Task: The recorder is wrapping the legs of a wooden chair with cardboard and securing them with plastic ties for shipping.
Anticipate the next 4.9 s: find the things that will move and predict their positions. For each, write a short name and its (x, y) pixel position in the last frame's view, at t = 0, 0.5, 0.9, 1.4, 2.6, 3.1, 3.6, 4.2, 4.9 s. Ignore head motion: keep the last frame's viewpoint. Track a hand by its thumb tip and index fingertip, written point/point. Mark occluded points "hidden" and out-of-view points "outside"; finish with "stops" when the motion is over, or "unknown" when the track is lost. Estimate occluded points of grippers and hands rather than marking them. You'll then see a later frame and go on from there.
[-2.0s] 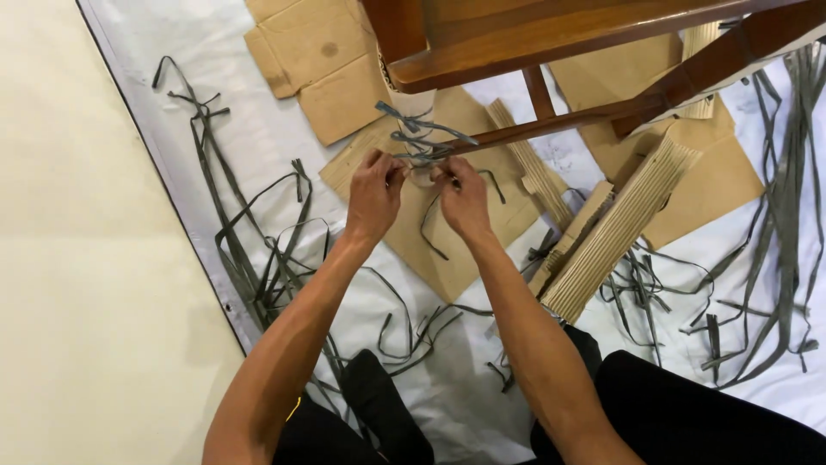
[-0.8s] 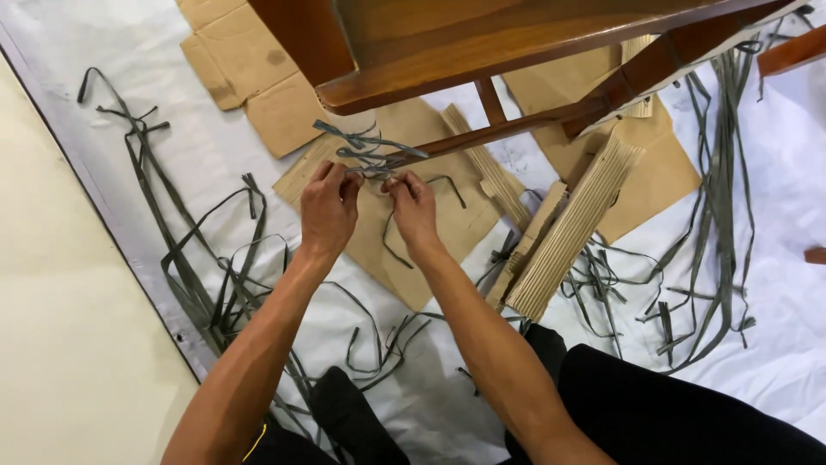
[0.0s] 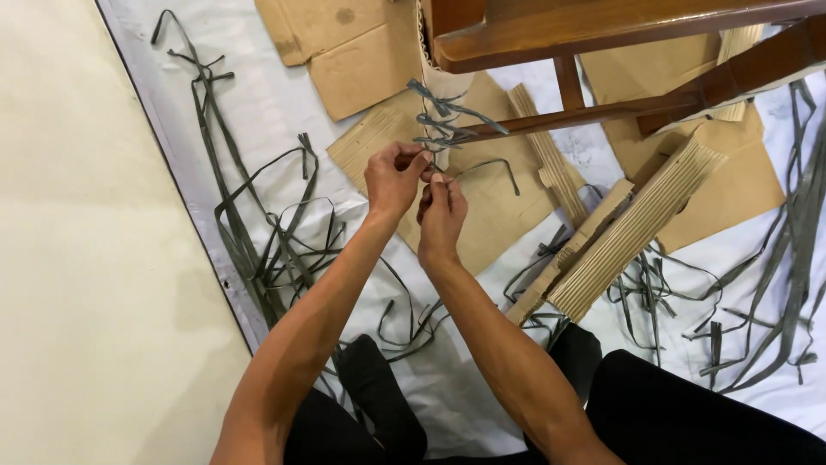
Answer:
dark gray plastic tie: (461, 173) (461, 173) (461, 173) (461, 173) (461, 173) (461, 173) (461, 173) (436, 183) (425, 167)
left hand: (425, 153)/(420, 151) (427, 157)/(427, 159) (426, 157)/(427, 161) (425, 159)/(423, 163) (410, 154)/(406, 150) (409, 151)/(404, 150) (396, 157)/(394, 146) (400, 171)/(400, 155) (416, 186)/(415, 145)
right hand: (438, 175)/(424, 180) (435, 169)/(429, 179) (437, 161)/(432, 167) (437, 159)/(430, 167) (446, 155)/(436, 167) (449, 155)/(439, 166) (479, 182)/(473, 187) (435, 185)/(456, 181) (439, 172)/(436, 157)

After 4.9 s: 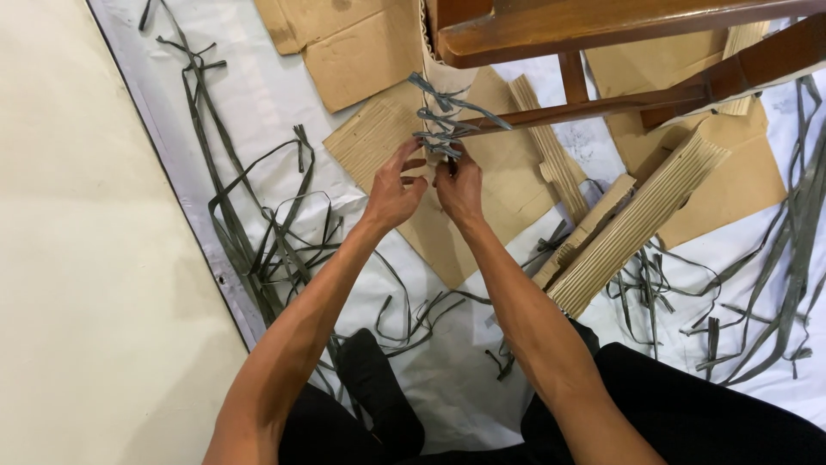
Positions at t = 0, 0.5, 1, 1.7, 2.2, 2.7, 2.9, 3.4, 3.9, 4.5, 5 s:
dark gray plastic tie: (445, 163) (434, 145) (430, 139) (439, 162) (436, 169) (440, 162) (440, 165) (421, 168) (436, 158) stops
left hand: (421, 178)/(420, 134) (401, 153)/(410, 110) (418, 130)/(422, 120) (430, 157)/(431, 164) (433, 158)/(439, 163) (435, 163)/(441, 167) (436, 164)/(441, 166) (427, 152)/(423, 161) (425, 161)/(429, 164) stops
right hand: (444, 163)/(441, 147) (441, 157)/(442, 148) (443, 157)/(445, 153) (447, 166)/(446, 168) (430, 179)/(424, 183) (451, 168)/(442, 171) (455, 168)/(448, 176) (423, 183)/(419, 190) (451, 161)/(446, 166) (455, 159)/(454, 155) (435, 162)/(427, 158)

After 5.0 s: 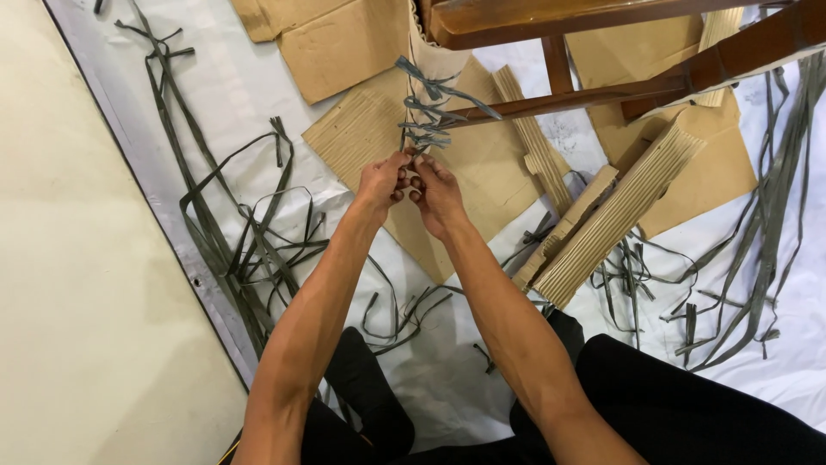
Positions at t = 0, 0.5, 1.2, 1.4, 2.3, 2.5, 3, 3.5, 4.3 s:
left hand: (405, 156)/(408, 164) (401, 157)/(395, 167) (366, 131)/(373, 144) (367, 131)/(370, 148) (374, 130)/(375, 146) (374, 130)/(374, 147) (413, 146)/(403, 141) (405, 144)/(401, 143) (414, 147)/(413, 149)
right hand: (418, 159)/(410, 155) (421, 158)/(419, 162) (458, 149)/(463, 150) (460, 146)/(464, 151) (444, 156)/(461, 139) (438, 149)/(441, 146) (434, 145)/(430, 151) (436, 148)/(430, 150) (418, 162)/(412, 166)

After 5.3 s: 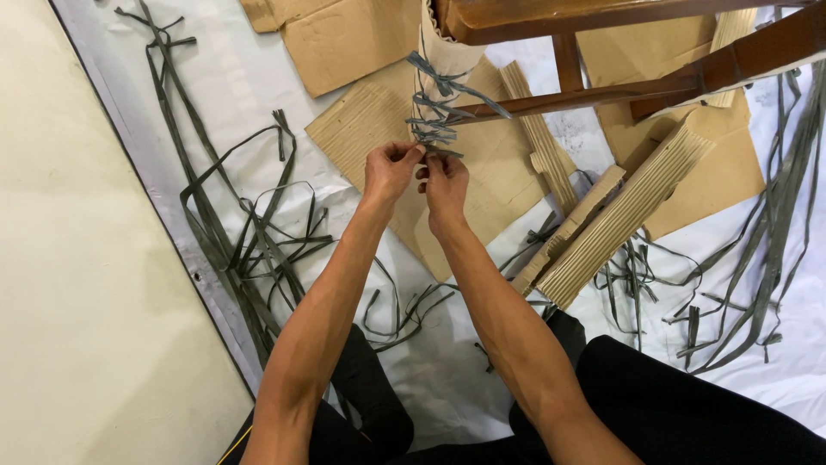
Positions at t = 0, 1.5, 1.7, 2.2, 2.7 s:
left hand: (420, 147)/(420, 150) (415, 149)/(412, 148) (412, 146)/(408, 145) (406, 142)/(403, 143) (406, 141)/(400, 141)

